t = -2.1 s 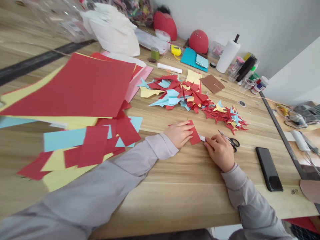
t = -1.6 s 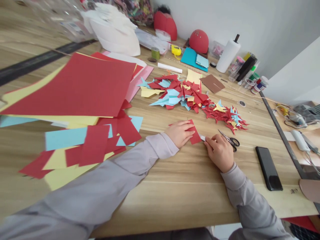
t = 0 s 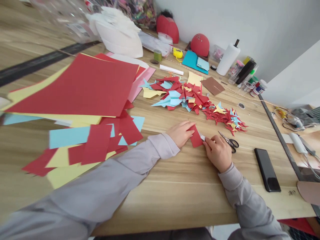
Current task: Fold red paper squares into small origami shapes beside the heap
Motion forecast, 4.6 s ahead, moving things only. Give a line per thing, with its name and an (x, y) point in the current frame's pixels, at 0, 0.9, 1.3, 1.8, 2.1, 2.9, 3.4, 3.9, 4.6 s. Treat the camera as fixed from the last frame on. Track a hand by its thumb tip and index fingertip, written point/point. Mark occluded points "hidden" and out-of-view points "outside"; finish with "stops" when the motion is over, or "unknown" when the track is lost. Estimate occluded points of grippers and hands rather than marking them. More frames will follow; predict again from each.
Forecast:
red paper square: (192, 129) (192, 130) (193, 129) (192, 129) (193, 129) (196, 137) (189, 132) (193, 133) (198, 133)
red paper offcut strip: (196, 139) (196, 139) (196, 139) (196, 139) (196, 139) (196, 134) (159, 121) (124, 127) (124, 127)
yellow utility knife: (213, 145) (213, 141) (213, 140) (213, 139) (212, 138) (238, 146) (248, 163) (252, 164) (250, 161)
left hand: (193, 134)/(194, 132) (193, 134)/(193, 133) (193, 134)/(193, 133) (193, 134)/(193, 132) (193, 134)/(194, 133) (195, 138)/(195, 132) (158, 121)/(158, 120) unknown
right hand: (205, 141)/(205, 140) (204, 138)/(205, 136) (204, 137)/(204, 135) (203, 135)/(203, 133) (202, 133)/(203, 133) (234, 142)/(236, 138) (240, 151)/(240, 149) (242, 152)/(241, 147) (213, 143)/(212, 135)

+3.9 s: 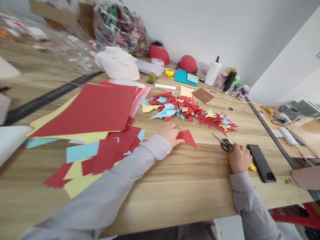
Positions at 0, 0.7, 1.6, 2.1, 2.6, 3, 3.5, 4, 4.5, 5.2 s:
red paper square: (188, 137) (193, 137) (189, 131) (189, 131) (186, 130) (186, 129) (187, 127) (187, 128) (189, 125) (188, 130)
right hand: (235, 149)/(234, 145) (206, 144)/(205, 137) (194, 127)/(192, 131) (196, 126)/(195, 129) (195, 127)/(195, 125) (194, 132)/(186, 127) (191, 131)/(188, 131) (192, 129)/(191, 131) (194, 127)/(193, 128) (191, 129)/(192, 129)

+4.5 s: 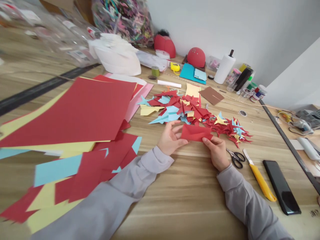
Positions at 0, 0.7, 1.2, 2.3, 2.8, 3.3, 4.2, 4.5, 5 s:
red paper square: (196, 133) (195, 138) (195, 140) (194, 141) (194, 140) (194, 140) (195, 152) stops
left hand: (188, 141)/(181, 123) (194, 141)/(189, 127) (194, 138)/(190, 136) (194, 138)/(189, 137) (193, 136)/(188, 136) (193, 136)/(187, 136) (196, 147)/(192, 147) (195, 141)/(191, 146) (196, 151)/(193, 144)
right hand: (203, 139)/(202, 138) (200, 141)/(199, 139) (199, 141)/(201, 139) (200, 140)/(201, 140) (202, 138)/(202, 140) (202, 138)/(202, 141) (195, 146)/(195, 148) (196, 147)/(195, 148) (196, 145)/(196, 146)

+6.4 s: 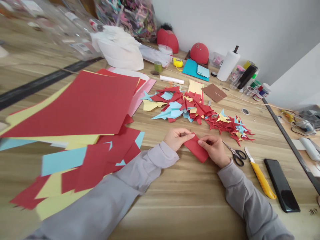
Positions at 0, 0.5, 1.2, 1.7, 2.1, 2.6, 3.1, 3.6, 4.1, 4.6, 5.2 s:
red paper square: (197, 147) (198, 143) (202, 140) (199, 142) (199, 142) (199, 144) (197, 141) (196, 137) (189, 127) stops
left hand: (196, 135)/(194, 137) (200, 139)/(194, 139) (193, 126)/(190, 133) (199, 138)/(193, 142) (200, 142)/(195, 145) (199, 141)/(193, 147) (199, 138)/(191, 143) (201, 145)/(198, 143) (197, 135)/(195, 134) (197, 133)/(194, 133) (199, 135)/(195, 136)
right hand: (198, 142)/(197, 143) (201, 138)/(201, 139) (205, 135)/(205, 136) (203, 137)/(203, 137) (203, 137)/(203, 137) (203, 139)/(202, 139) (202, 139)/(202, 144) (201, 139)/(201, 143) (200, 141)/(200, 140) stops

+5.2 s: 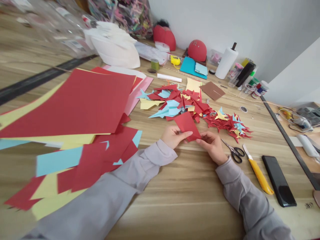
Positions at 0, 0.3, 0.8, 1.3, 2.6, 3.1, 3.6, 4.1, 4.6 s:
red paper square: (187, 127) (190, 130) (193, 130) (194, 127) (196, 125) (194, 127) (193, 129) (191, 130) (193, 127)
left hand: (197, 133)/(193, 134) (197, 137)/(194, 138) (197, 134)/(190, 137) (198, 138)/(194, 140) (197, 139)/(190, 143) (197, 134)/(190, 144) (195, 130)/(190, 137) (191, 125)/(185, 130) (191, 128)/(186, 128)
right hand: (197, 140)/(197, 139) (197, 138)/(197, 140) (198, 136)/(199, 139) (199, 135)/(201, 138) (201, 133)/(202, 136) (199, 135)/(200, 138) (199, 136)/(200, 139) (197, 138)/(198, 140) (201, 138)/(202, 134)

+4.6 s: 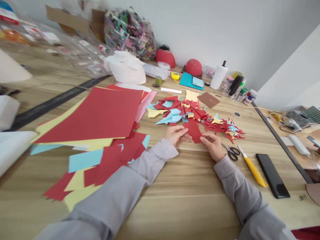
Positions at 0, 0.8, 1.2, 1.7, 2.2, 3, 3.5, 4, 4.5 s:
red paper square: (193, 130) (194, 143) (194, 143) (195, 146) stops
left hand: (191, 130)/(187, 131) (193, 140)/(190, 135) (194, 139)/(189, 137) (193, 143)/(194, 144) (194, 144)/(194, 142) (194, 147)/(194, 147) (190, 161)/(190, 162) stops
right hand: (200, 138)/(200, 136) (206, 137)/(203, 134) (202, 137)/(202, 137) (202, 139)/(201, 141) (201, 140)/(200, 136) (198, 141)/(198, 143) (193, 144)/(192, 140) (193, 145)/(192, 139) (192, 148)/(191, 143)

